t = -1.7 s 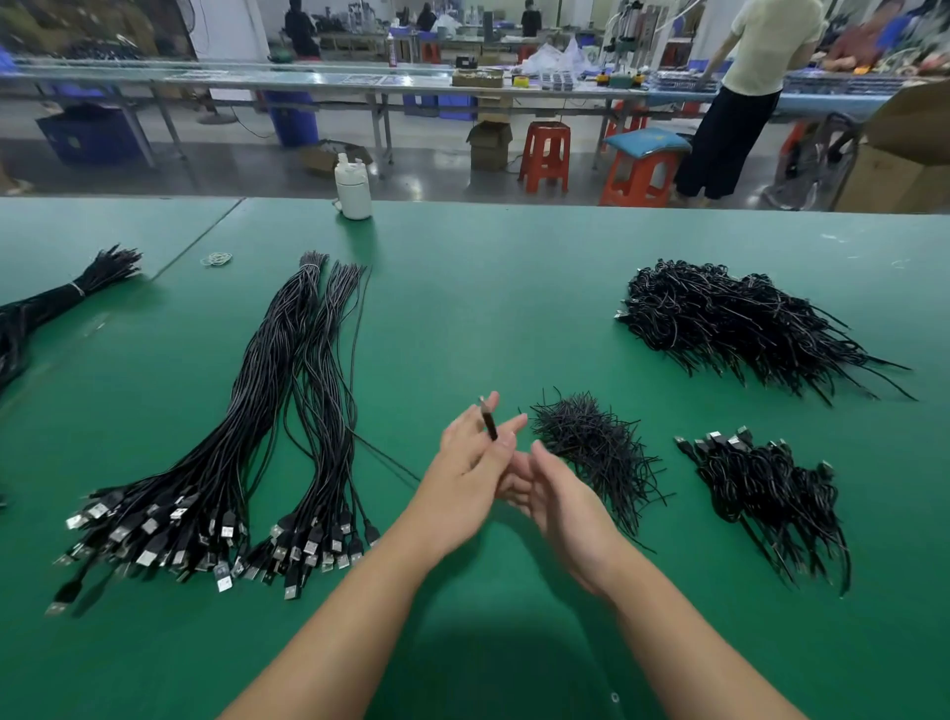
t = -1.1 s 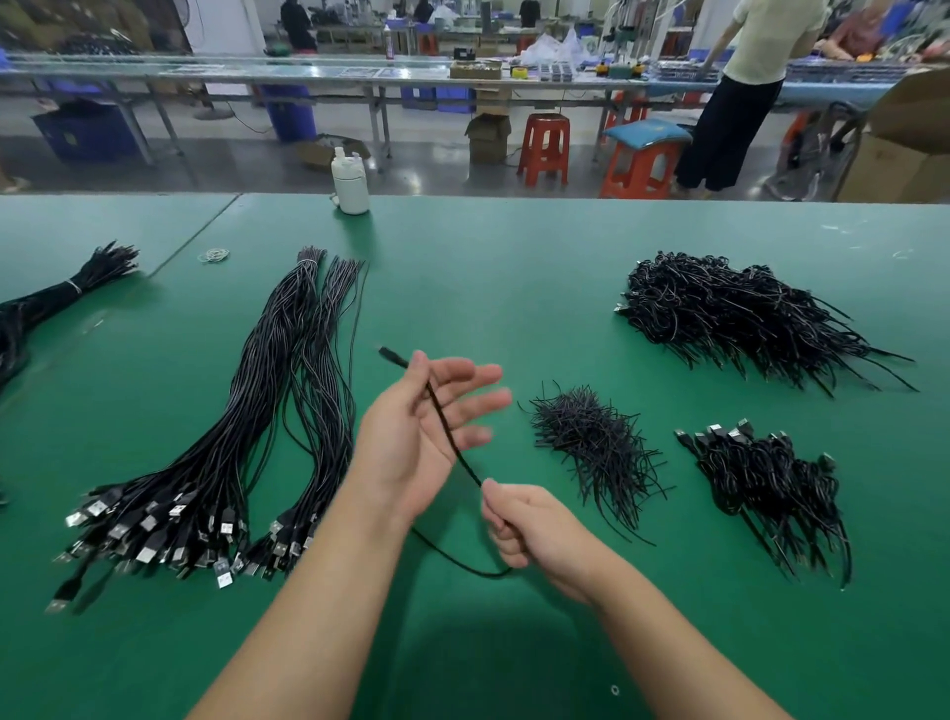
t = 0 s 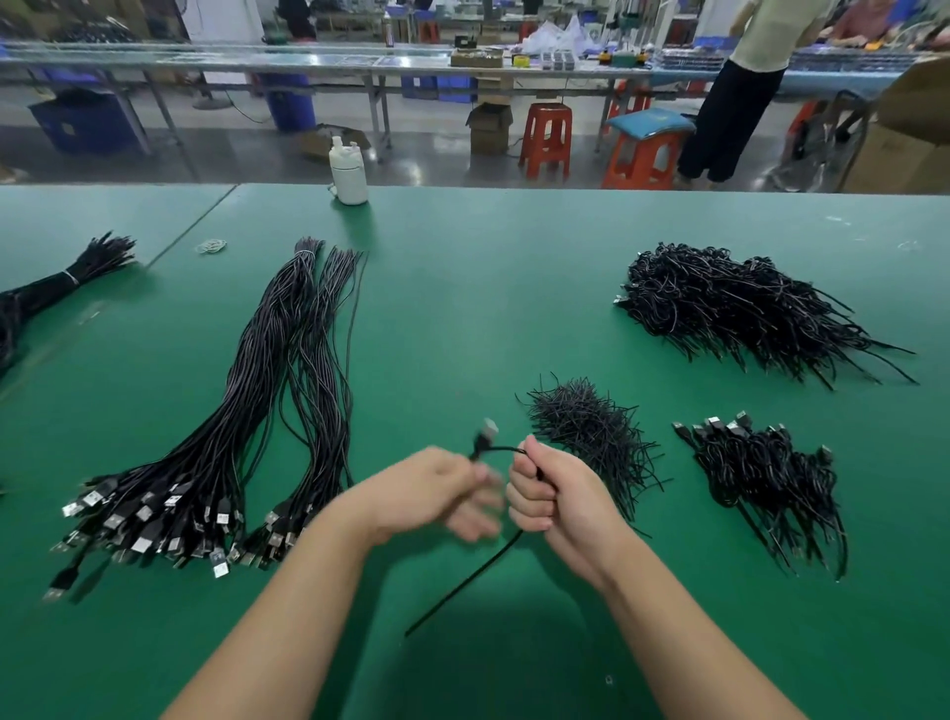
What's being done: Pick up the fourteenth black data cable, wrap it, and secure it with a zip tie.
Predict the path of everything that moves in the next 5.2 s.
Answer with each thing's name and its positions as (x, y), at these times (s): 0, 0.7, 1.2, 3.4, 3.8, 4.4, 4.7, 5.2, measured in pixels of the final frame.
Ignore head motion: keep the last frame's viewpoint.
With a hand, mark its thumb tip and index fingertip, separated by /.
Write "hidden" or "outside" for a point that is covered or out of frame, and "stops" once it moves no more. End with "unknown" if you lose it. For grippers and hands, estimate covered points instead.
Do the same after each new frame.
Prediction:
black USB data cable: (522, 463) (509, 442) (478, 461) (504, 478) (502, 481) (481, 439) (541, 468) (541, 473)
left hand: (488, 465)/(504, 491) (492, 432)/(514, 452) (488, 402)/(511, 419) (602, 454)/(578, 446) (582, 455)/(573, 459) (578, 439)/(585, 436) (505, 471)/(512, 471) (522, 478)/(536, 482)
right hand: (520, 438)/(528, 475) (517, 447)/(524, 484) (491, 509)/(494, 519) (503, 526)/(508, 497) (515, 508)/(509, 477) (538, 495)/(535, 491) (547, 483)/(551, 504) (544, 489)/(541, 494)

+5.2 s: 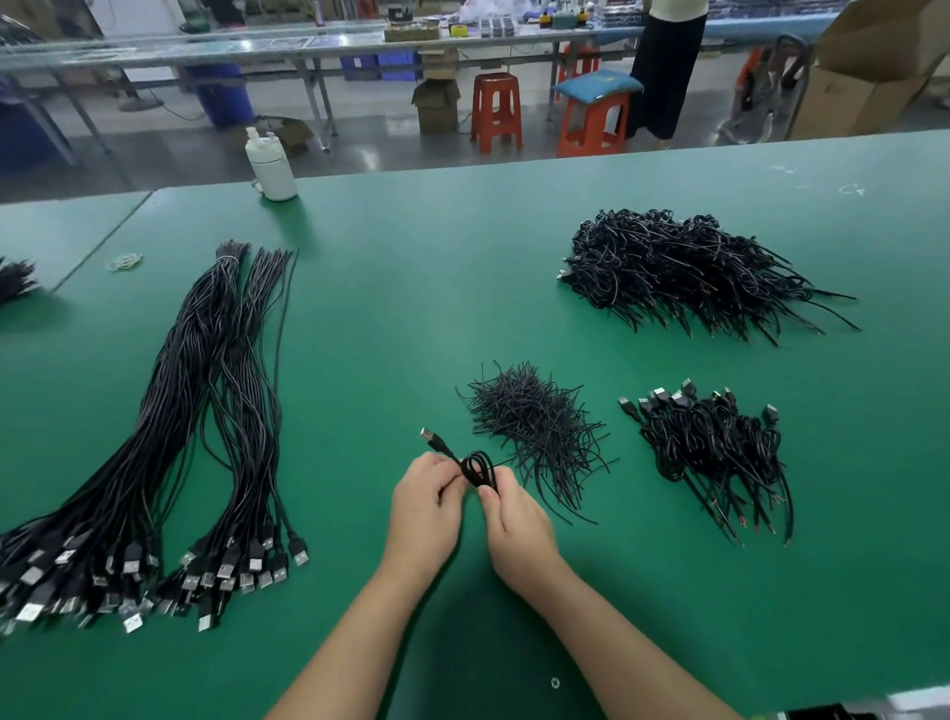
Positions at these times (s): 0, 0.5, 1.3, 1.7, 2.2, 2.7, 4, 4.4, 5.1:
black USB data cable: (479, 471) (474, 472) (471, 502) (459, 515) (461, 516) hidden (481, 511) (474, 515) (471, 498)
short black tie: (463, 478) (492, 472) (481, 488) (463, 512) hidden hidden (474, 501) (467, 502) (467, 491)
left hand: (457, 479)/(472, 482) (458, 488)/(459, 496) (465, 485)/(475, 496) (464, 488)/(452, 497) (453, 503)/(464, 508) (445, 518)/(456, 507) (467, 501)/(467, 505) (459, 501)/(457, 507) (458, 485)/(457, 490)
right hand: (483, 487)/(481, 493) (484, 485)/(483, 501) (467, 511)/(486, 531) (467, 516)/(485, 542) (464, 522)/(478, 544) (471, 529)/(479, 552) (487, 491)/(486, 488) (472, 523)/(472, 500) (473, 487)/(459, 494)

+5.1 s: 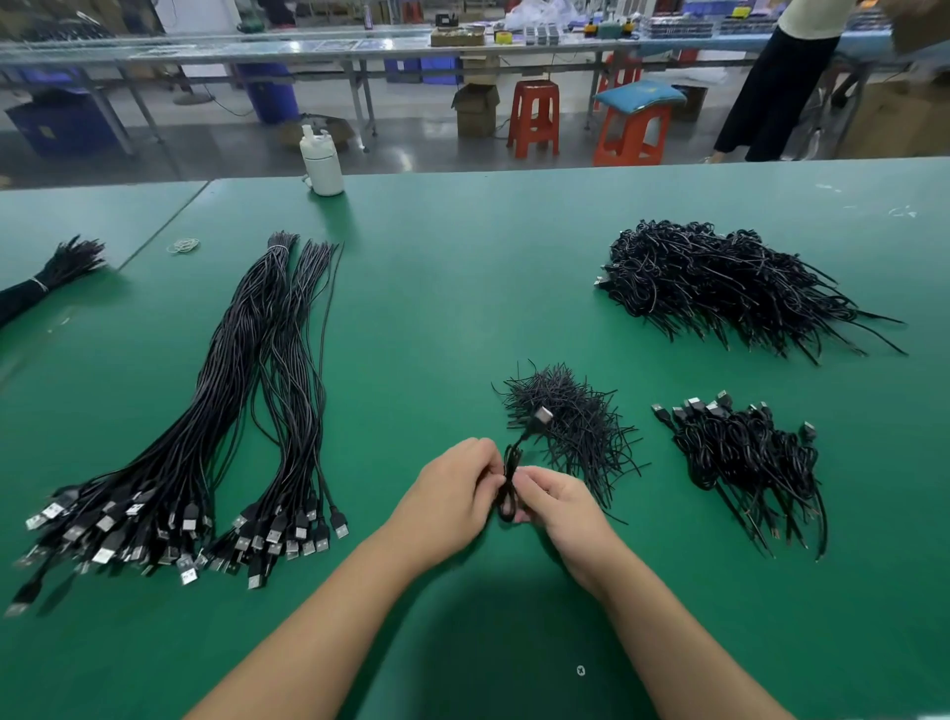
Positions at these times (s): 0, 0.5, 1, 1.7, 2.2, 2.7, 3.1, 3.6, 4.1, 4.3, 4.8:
black USB data cable: (508, 487) (493, 453) (505, 466) (501, 466) (502, 443) (492, 443) (508, 475) (506, 436) (506, 453) (513, 466) (547, 476)
short black tie: (505, 480) (481, 451) (496, 451) (492, 450) (497, 441) (485, 448) (499, 461) (499, 436) (500, 447) (506, 450) (531, 463)
left hand: (497, 473)/(496, 478) (468, 446)/(468, 451) (481, 448)/(485, 456) (472, 448)/(480, 453) (489, 440)/(486, 454) (485, 449)/(486, 455) (472, 457)/(479, 462) (490, 438)/(488, 461) (494, 448)/(492, 451) (493, 450)/(498, 453) (501, 479)/(512, 465)
right hand: (510, 477)/(495, 483) (486, 472)/(474, 443) (500, 434)/(499, 430) (498, 441)/(484, 473) (504, 438)/(487, 437) (503, 446)/(488, 433) (495, 447)/(485, 474) (507, 433)/(495, 420) (508, 437)/(488, 444) (508, 437)/(490, 462) (534, 453)/(529, 468)

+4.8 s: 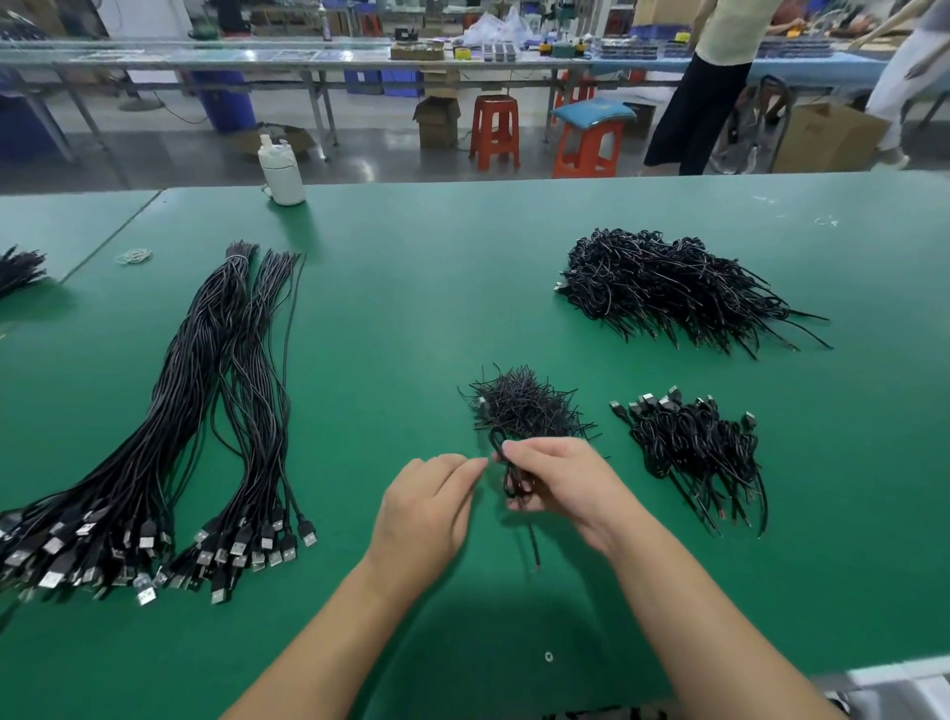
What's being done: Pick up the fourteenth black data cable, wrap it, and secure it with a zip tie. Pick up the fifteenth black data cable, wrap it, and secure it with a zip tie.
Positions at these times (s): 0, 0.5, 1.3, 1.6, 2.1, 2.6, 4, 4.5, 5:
black USB data cable: (511, 471) (709, 392) hidden hidden hidden hidden hidden hidden hidden
black USB data cable: hidden hidden hidden hidden hidden (367, 444) (427, 478) (417, 482) (414, 486)
left hand: (467, 477)/(477, 463) (397, 506)/(406, 497) (392, 504)/(398, 496) (390, 499)/(394, 488) (275, 500)/(301, 492) (426, 476)/(414, 475) (385, 358)/(432, 366) (404, 494)/(419, 516) (393, 438)/(415, 462)
right hand: (498, 449)/(493, 464) (708, 392)/(725, 414) (454, 473)/(453, 466) (447, 492)/(442, 482) (449, 490)/(441, 482) (439, 502)/(431, 469) (441, 483)/(441, 511) (428, 478)/(445, 507) (434, 453)/(445, 495)

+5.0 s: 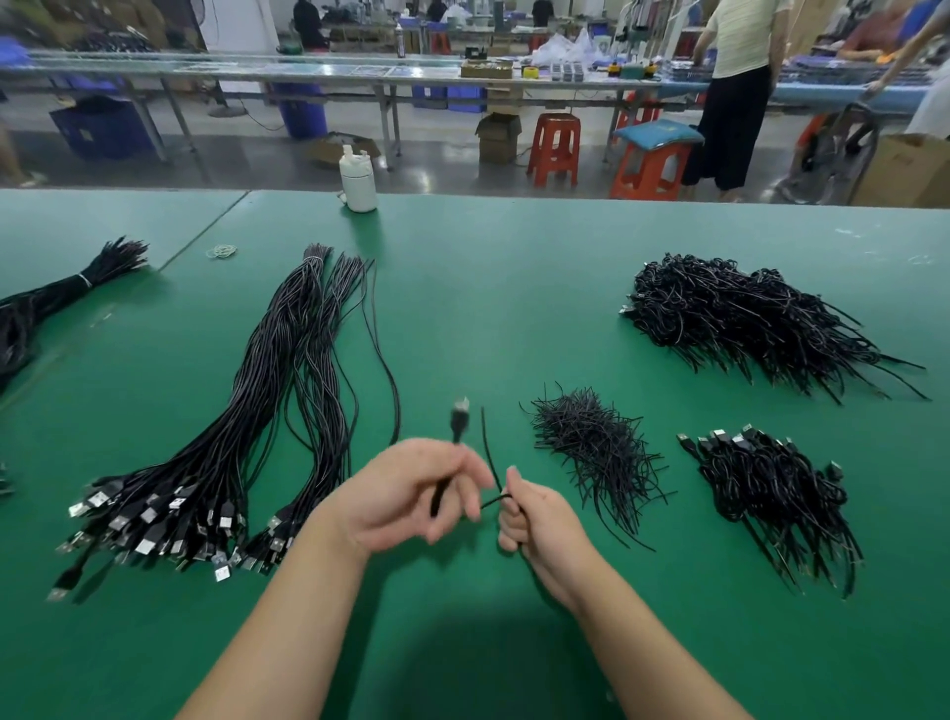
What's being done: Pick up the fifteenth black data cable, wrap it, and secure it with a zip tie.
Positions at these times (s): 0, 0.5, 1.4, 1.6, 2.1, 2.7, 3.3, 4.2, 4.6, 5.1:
black USB data cable: (487, 500) (488, 478) (479, 440) (473, 465) (490, 482) (505, 493) (506, 485) (499, 485) stops
left hand: (473, 450)/(493, 477) (491, 493)/(494, 514) (464, 432)/(487, 444) (459, 422)/(494, 429) (497, 432)/(505, 456) (512, 457)/(534, 489) (523, 483)/(512, 494) (561, 451)/(563, 433) (568, 456)/(552, 464) (559, 455)/(555, 460)
right hand: (504, 469)/(514, 513) (504, 472)/(498, 504) (507, 457)/(509, 491) (501, 479)/(500, 508) (489, 511)/(484, 499) (492, 517)/(495, 483) (516, 513)/(504, 505) (523, 521)/(518, 522) (510, 530)/(505, 513) (513, 582)/(514, 557)

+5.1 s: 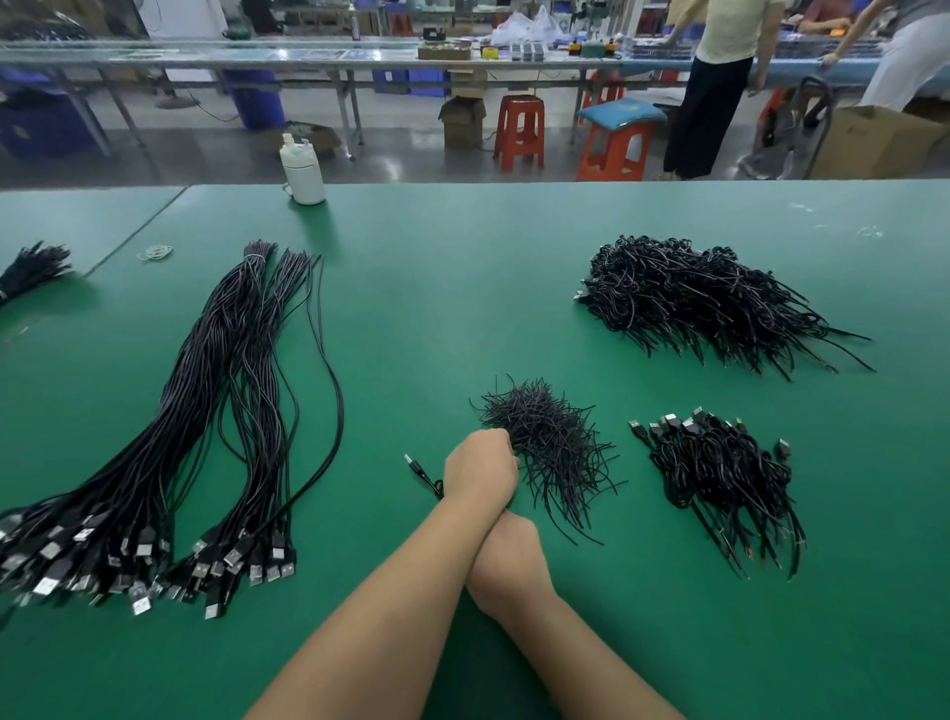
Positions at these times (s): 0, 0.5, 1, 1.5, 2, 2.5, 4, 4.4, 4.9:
black USB data cable: (438, 488) (449, 494) (469, 483) (481, 476) (489, 487) (483, 494) (446, 534) (445, 537) (438, 543)
short black tie: hidden (464, 416) (483, 482) (483, 478) (482, 474) (481, 470) hidden hidden hidden
left hand: (507, 451)/(504, 456) (453, 420)/(456, 421) (453, 492)/(460, 488) (455, 495)/(467, 492) (452, 495)/(480, 501) (467, 489)/(476, 493) (443, 518)/(438, 537) (439, 527)/(439, 536) (434, 530)/(434, 535)
right hand: (460, 587)/(459, 562) (456, 509)/(469, 525) (471, 501)/(473, 518) (480, 491)/(475, 506) (477, 492)/(476, 512) (476, 498)/(477, 519) (449, 540)/(459, 551) (450, 535)/(462, 551) (442, 539)/(457, 553)

